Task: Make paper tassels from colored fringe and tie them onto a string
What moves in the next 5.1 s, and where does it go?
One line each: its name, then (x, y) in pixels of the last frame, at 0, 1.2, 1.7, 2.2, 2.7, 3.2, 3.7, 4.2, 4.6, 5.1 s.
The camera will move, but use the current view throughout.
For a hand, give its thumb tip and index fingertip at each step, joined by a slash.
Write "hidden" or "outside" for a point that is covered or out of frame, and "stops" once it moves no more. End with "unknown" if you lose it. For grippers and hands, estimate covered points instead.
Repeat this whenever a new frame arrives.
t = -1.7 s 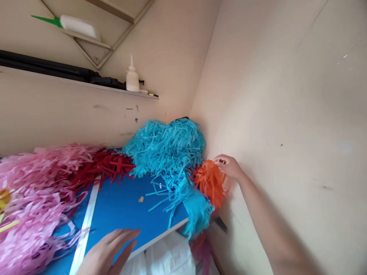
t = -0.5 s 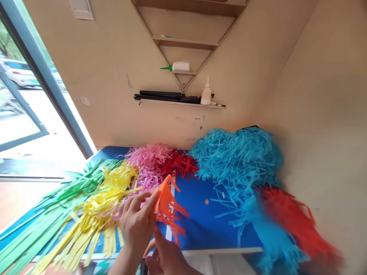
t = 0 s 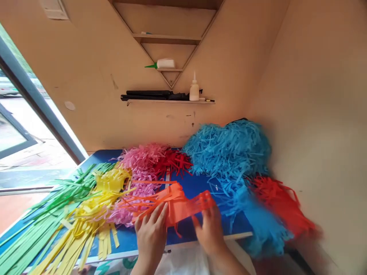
orange fringed paper sheet: (181, 207) (183, 204) (193, 206) (193, 214) (193, 215) (196, 210) (193, 211) (191, 211) stops
left hand: (160, 218)/(167, 205) (167, 212)/(177, 203) (188, 225)/(195, 218) (183, 219)/(186, 220) (181, 210)/(179, 219) (186, 215)/(189, 217) (181, 217)/(185, 218) (183, 210)/(182, 218) (183, 207)/(181, 217) (187, 216)/(189, 214)
right hand: (197, 214)/(201, 197) (181, 200)/(177, 202) (205, 238)/(196, 220) (204, 216)/(203, 219) (202, 210)/(204, 214) (206, 204)/(204, 199) (206, 214)/(200, 209) (200, 206)/(203, 209) (201, 205)/(205, 209) (197, 215)/(197, 211)

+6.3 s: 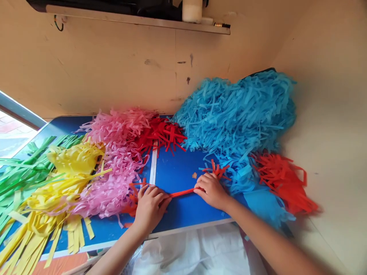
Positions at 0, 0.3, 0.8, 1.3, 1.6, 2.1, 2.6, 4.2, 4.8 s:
orange fringed paper sheet: (182, 193) (182, 195) (182, 195) (184, 193) (184, 197) (184, 198) (184, 196) hidden (181, 246)
left hand: (170, 196)/(170, 199) (169, 195)/(166, 200) (175, 198)/(178, 198) (177, 193)/(178, 197) (173, 200)/(176, 202) (172, 198)/(170, 204) (179, 201)/(184, 202) unknown
right hand: (194, 190)/(197, 191) (194, 189)/(199, 192) (188, 196)/(190, 196) (185, 193)/(186, 191) (194, 192)/(194, 196) (197, 190)/(200, 194) (190, 193)/(190, 197) (201, 145)/(195, 143) (200, 159)/(200, 158)

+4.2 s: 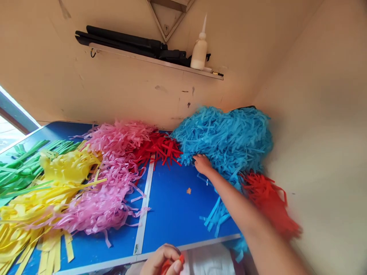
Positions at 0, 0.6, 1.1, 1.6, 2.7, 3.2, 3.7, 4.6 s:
orange fringed paper sheet: hidden (177, 264) (181, 274) outside outside (157, 268) (159, 269) outside
small white bead: hidden hidden (197, 182) (183, 216) hidden hidden outside outside
right hand: (196, 162)/(191, 159) (196, 175)/(195, 174) (198, 181)/(194, 181) (182, 208)/(180, 211) (208, 258)/(207, 261) (209, 268)/(207, 269) outside outside

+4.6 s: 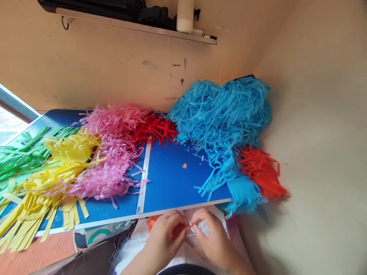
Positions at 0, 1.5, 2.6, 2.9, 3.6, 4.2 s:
orange fringed paper sheet: (177, 228) (182, 230) (182, 227) (180, 212) (180, 213) (178, 231)
left hand: (185, 225)/(187, 232) (190, 226)/(190, 230) (190, 226)/(195, 232) (190, 227)/(194, 232) (190, 229)/(196, 234) (194, 240)/(189, 243)
right hand: (198, 225)/(193, 225) (199, 226)/(196, 230) (201, 227)/(196, 229) (200, 226)/(197, 229) (202, 228)/(197, 231) (222, 230)/(221, 241)

